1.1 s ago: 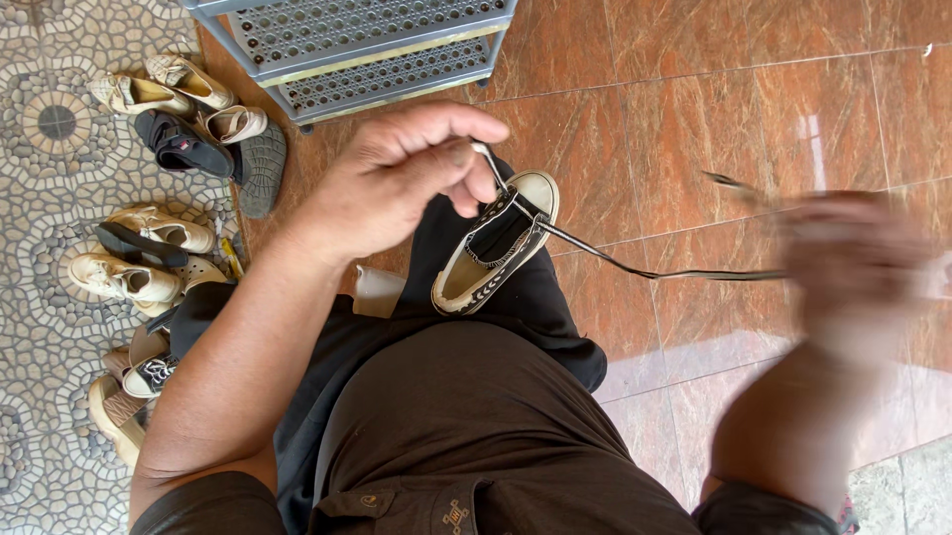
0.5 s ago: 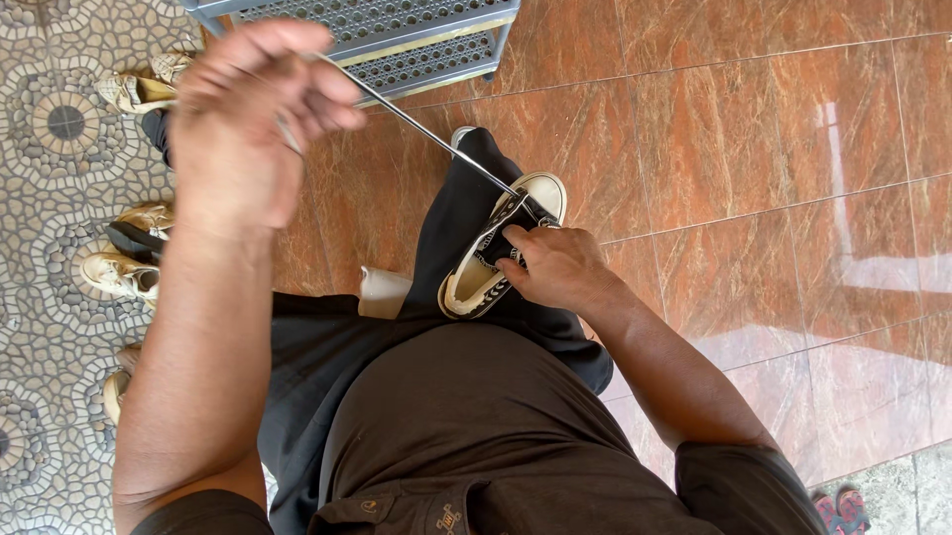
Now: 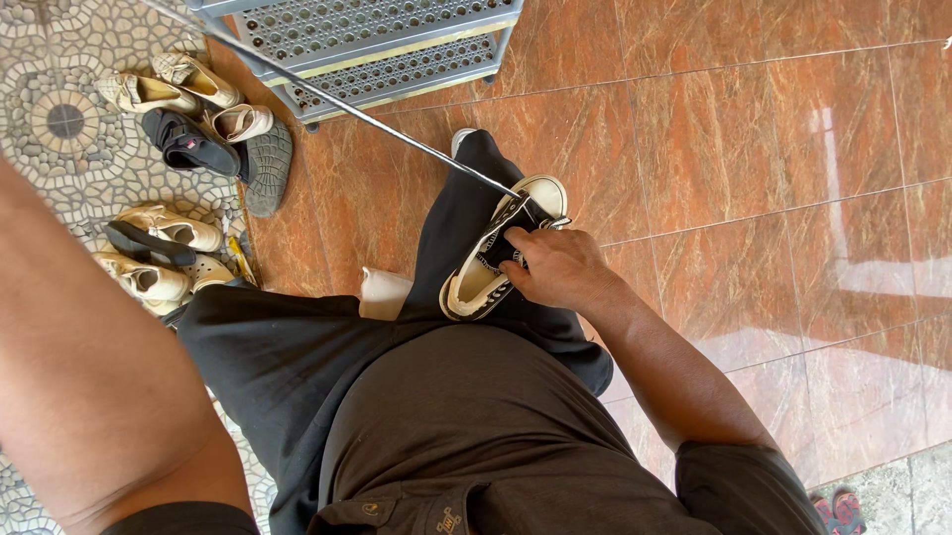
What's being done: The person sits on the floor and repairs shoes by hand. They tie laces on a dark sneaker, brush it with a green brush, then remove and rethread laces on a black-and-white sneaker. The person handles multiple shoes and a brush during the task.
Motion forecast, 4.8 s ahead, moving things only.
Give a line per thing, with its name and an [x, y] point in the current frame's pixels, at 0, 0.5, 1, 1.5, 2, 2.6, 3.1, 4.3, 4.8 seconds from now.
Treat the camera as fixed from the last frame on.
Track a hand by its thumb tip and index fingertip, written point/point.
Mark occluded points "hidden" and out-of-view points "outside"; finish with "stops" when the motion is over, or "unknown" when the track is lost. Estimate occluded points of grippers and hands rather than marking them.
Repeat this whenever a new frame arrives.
black-and-white sneaker: [503, 250] [505, 247] [520, 255] [530, 275] [510, 281] [534, 299] [538, 305] [516, 269] [511, 233]
black-and-white shoelace: [403, 122] [367, 117] [720, 253] [730, 265] [738, 236] [870, 205] [814, 173] [760, 105] [715, 97]
right hand: [505, 269]/[515, 239] [602, 216]/[595, 165] [857, 131]/[856, 76] [891, 148]/[880, 73] outside outside outside outside outside

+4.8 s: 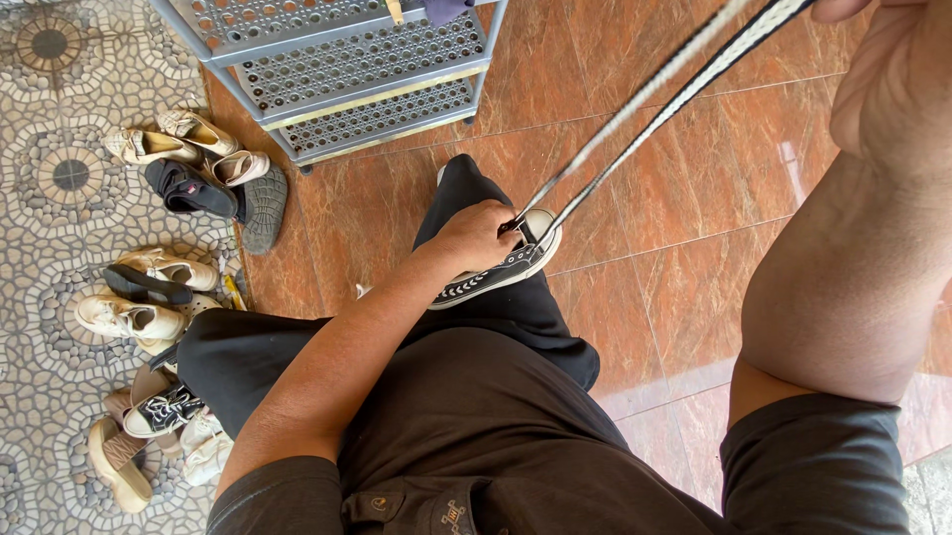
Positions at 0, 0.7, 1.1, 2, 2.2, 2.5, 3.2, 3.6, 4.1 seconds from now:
black-and-white sneaker: [498, 265] [497, 259] [493, 263] [494, 255] [494, 251] [510, 250] [514, 260] [509, 271] [529, 277]
black-and-white shoelace: [654, 119] [751, 225] [762, 221] [715, 170] [715, 167] [588, 143] [370, 254] [422, 285] [448, 264]
left hand: [513, 233]/[512, 227] [499, 222]/[513, 212] [494, 224]/[508, 216] [459, 256]/[452, 261] [479, 269]/[467, 252] [546, 275]/[521, 179] [193, 238]/[202, 238] [323, 267]/[325, 263] [490, 294]/[494, 278]
right hand: outside/[818, 5] outside/[900, 173] outside/[925, 164] [931, 84]/[849, 85] [939, 85]/[852, 84] [713, 96]/[654, 97] [556, 212]/[561, 206] [546, 217]/[543, 224] [497, 126]/[515, 140]

